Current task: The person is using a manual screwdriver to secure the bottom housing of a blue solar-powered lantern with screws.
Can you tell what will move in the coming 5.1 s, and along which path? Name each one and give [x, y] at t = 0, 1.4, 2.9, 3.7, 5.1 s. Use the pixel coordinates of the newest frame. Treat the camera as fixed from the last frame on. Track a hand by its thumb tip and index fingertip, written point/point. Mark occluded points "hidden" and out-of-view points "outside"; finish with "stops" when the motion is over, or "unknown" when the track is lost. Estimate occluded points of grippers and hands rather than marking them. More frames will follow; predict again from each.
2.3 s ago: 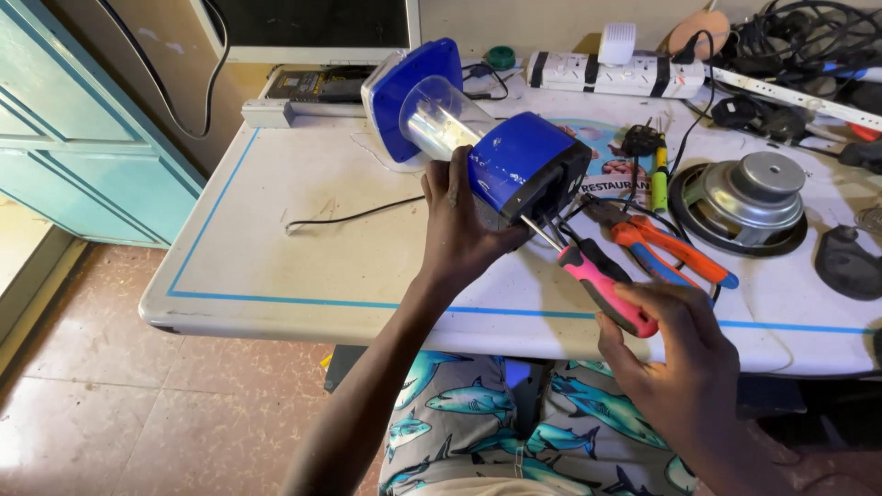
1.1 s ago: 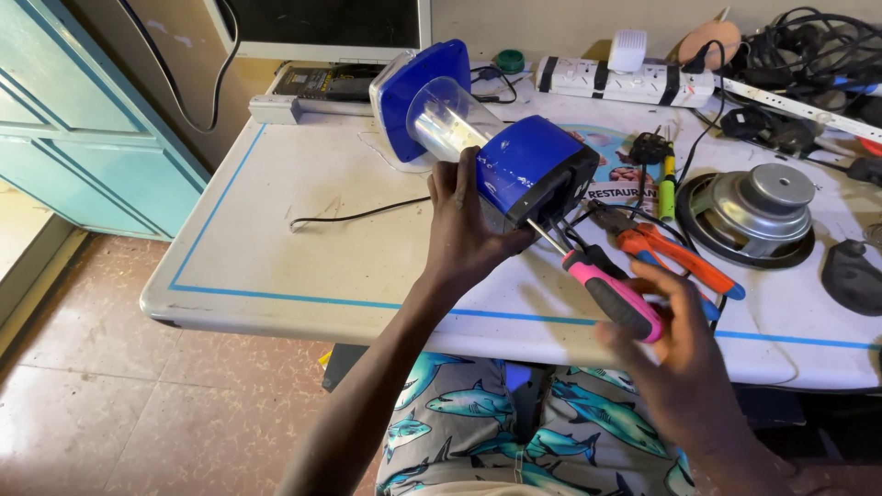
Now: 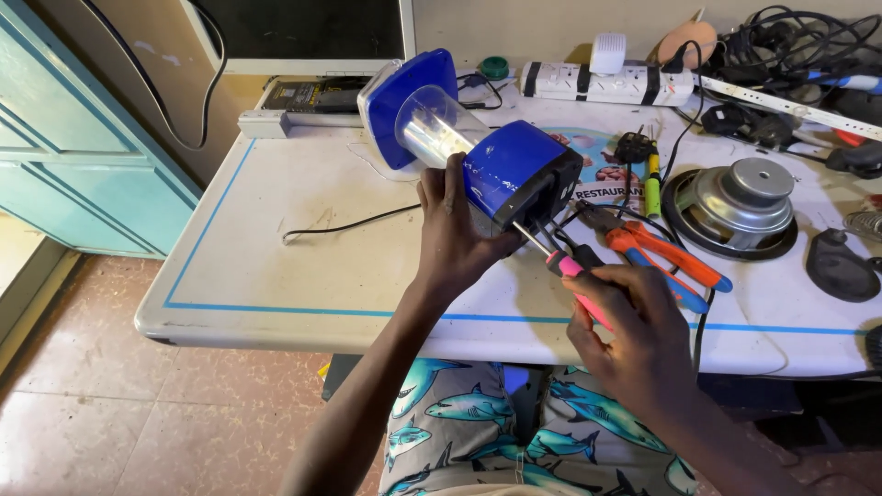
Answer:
blue solar lantern: [475, 146] [454, 132] [398, 110] [461, 152] [458, 159]
pink and black screwdriver: [573, 276] [610, 314] [529, 281] [541, 303] [551, 311]
left hand: [524, 236]/[463, 155] [475, 205]/[413, 141] [371, 155]/[357, 134] [497, 214]/[433, 148] [500, 248]/[442, 189]
right hand: [586, 303]/[570, 273] [666, 319]/[628, 298] [550, 312]/[541, 275] [537, 327]/[533, 288] [560, 343]/[558, 312]

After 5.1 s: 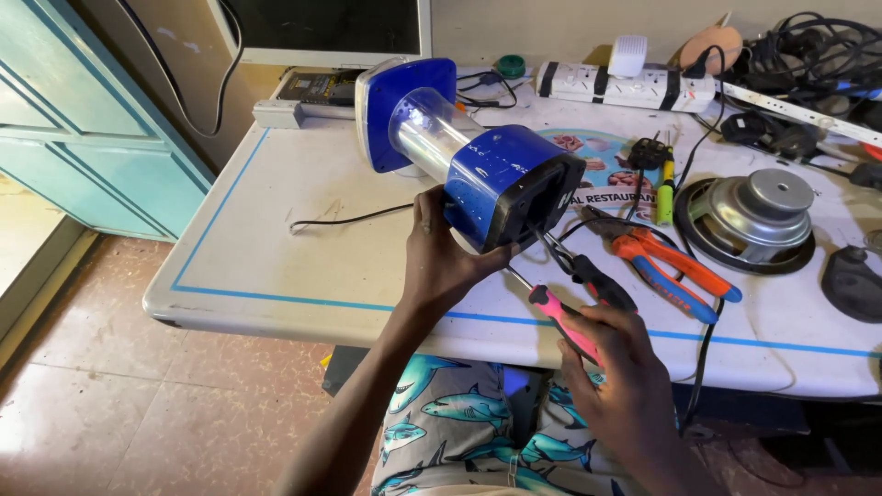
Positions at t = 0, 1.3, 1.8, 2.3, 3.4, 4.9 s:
blue solar lantern: [471, 156] [457, 159] [461, 161] [463, 162] [454, 159] [453, 159]
left hand: [509, 248]/[454, 186] [501, 248]/[441, 191] [499, 255]/[444, 201] [507, 253]/[450, 200] [500, 247]/[436, 195] [499, 251]/[436, 201]
right hand: [566, 347]/[566, 315] [559, 363]/[588, 307] [575, 328]/[542, 323] [566, 361]/[592, 313] [584, 305]/[533, 311] [561, 289]/[524, 298]

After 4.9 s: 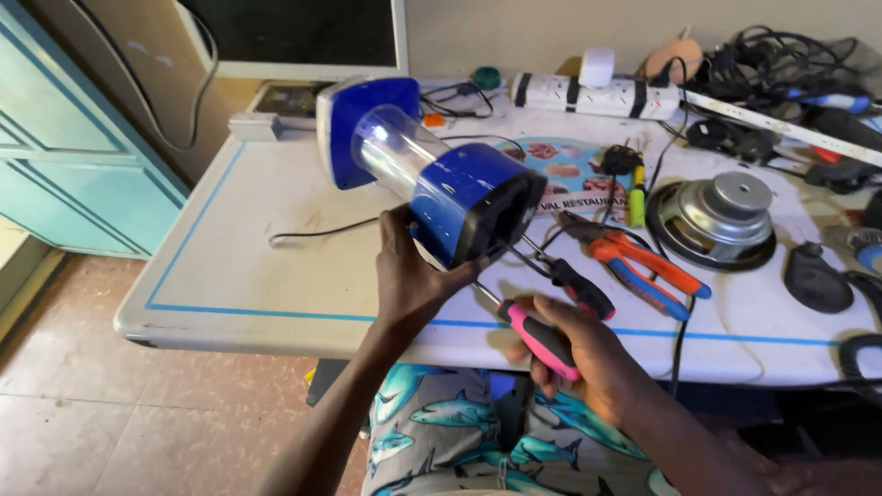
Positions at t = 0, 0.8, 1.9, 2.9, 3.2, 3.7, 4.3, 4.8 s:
blue solar lantern: [433, 172] [421, 161] [420, 178] [422, 192] [426, 197] [418, 196] [410, 192] [425, 192]
pink and black screwdriver: [529, 331] [587, 351] [556, 220] [555, 204] [558, 207] [556, 202] [551, 193] [566, 200]
left hand: [480, 261]/[417, 214] [460, 237]/[401, 195] [425, 255]/[407, 191] [461, 273]/[448, 208] [477, 287]/[460, 214] [465, 271]/[455, 216] [448, 257]/[441, 204] [461, 262]/[456, 209]
right hand: [542, 297]/[506, 307] [617, 344]/[564, 353] [512, 218]/[516, 173] [511, 195]/[517, 156] [512, 198]/[519, 159] [507, 190]/[513, 157] [499, 180]/[509, 147] [512, 183]/[524, 157]

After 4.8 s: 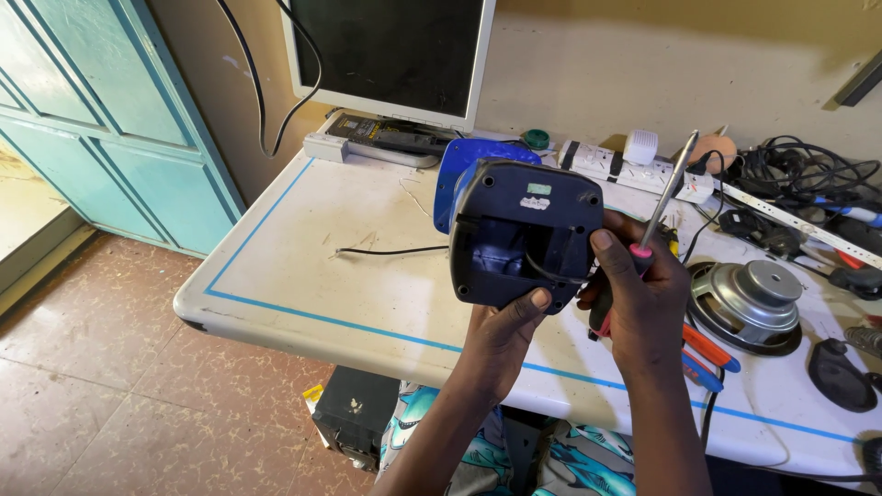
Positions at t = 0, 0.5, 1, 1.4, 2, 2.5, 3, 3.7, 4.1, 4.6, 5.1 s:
blue solar lantern: [521, 227] [528, 213] [522, 192] [518, 189] [526, 212] [547, 217] [513, 238] [507, 226] [506, 227] [504, 224] [497, 225]
pink and black screwdriver: [641, 254] [647, 246] [636, 220] [634, 218] [627, 214] [636, 214] [602, 249] [638, 337] [648, 349] [645, 319] [636, 323]
left hand: [553, 290]/[549, 245] [521, 280]/[524, 230] [497, 257]/[513, 232] [499, 250]/[513, 223] [517, 275]/[527, 237] [538, 294]/[525, 239] [552, 284]/[517, 203] [565, 284]/[528, 210] [576, 294]/[532, 209] [586, 279]/[550, 219] [578, 280]/[538, 228]
right hand: [597, 232]/[605, 213] [607, 224]/[611, 208] [595, 199]/[598, 191] [591, 198]/[594, 187] [586, 215]/[590, 192] [609, 214]/[599, 196] [567, 284]/[561, 217] [633, 367]/[639, 336] [648, 373]/[642, 340] [641, 318]/[650, 305] [645, 358]/[655, 318]

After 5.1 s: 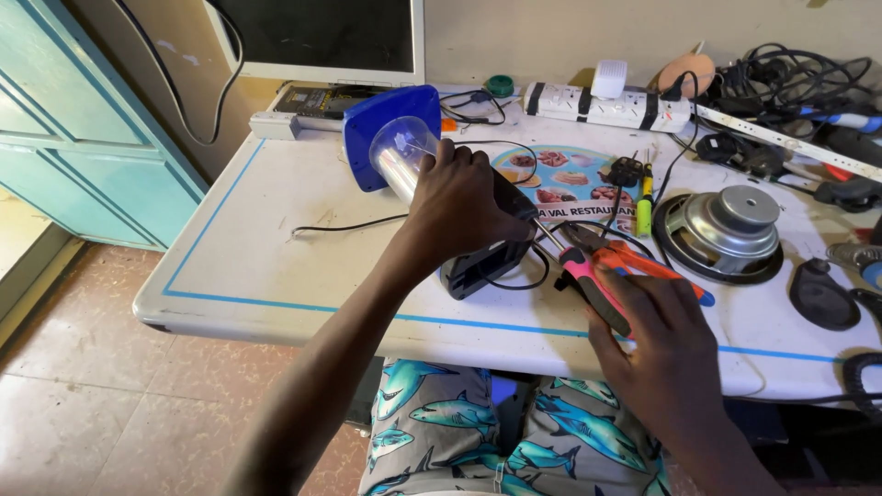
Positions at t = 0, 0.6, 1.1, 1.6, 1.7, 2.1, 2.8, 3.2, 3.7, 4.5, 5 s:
pink and black screwdriver: [583, 276] [594, 278] [596, 287] [646, 254] [602, 215] [559, 206] [573, 215] [814, 193] [813, 189] [590, 222] [584, 219]
left hand: [530, 235]/[484, 184] [531, 232]/[486, 186] [541, 240]/[482, 178] [547, 258]/[522, 161] [543, 256]/[532, 177] [547, 248]/[524, 186] [538, 237]/[528, 191] [523, 228]/[530, 186] [520, 233]/[528, 187] [530, 234]/[518, 185] [530, 232]/[518, 185]
right hand: [596, 311]/[601, 268] [590, 320]/[613, 272] [626, 282]/[593, 319] [604, 291]/[606, 259] [563, 245]/[574, 217] [523, 236]/[545, 207] [533, 238]/[548, 205] [790, 206]/[805, 204] [787, 200]/[789, 215] [544, 219]/[555, 206] [535, 223]/[549, 214]

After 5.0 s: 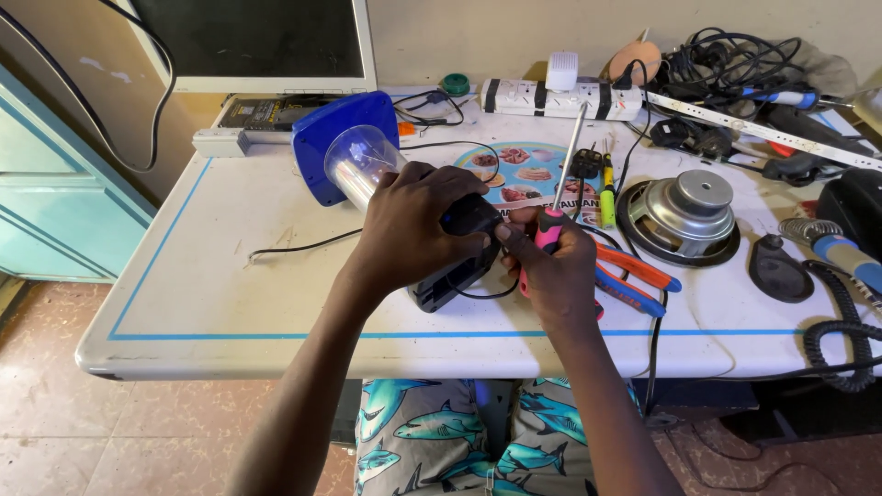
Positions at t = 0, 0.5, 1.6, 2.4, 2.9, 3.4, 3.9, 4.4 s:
pink and black screwdriver: [550, 220] [548, 251] [576, 303] stops
left hand: [496, 241]/[479, 192] [491, 241]/[480, 192] [477, 239]/[482, 185] [480, 238]/[482, 185] [479, 238]/[482, 185] [483, 233]/[513, 225] [497, 227]/[509, 226] [493, 237]/[510, 220]
right hand: [501, 229]/[514, 218] [532, 261]/[541, 243] [584, 327]/[580, 303] stops

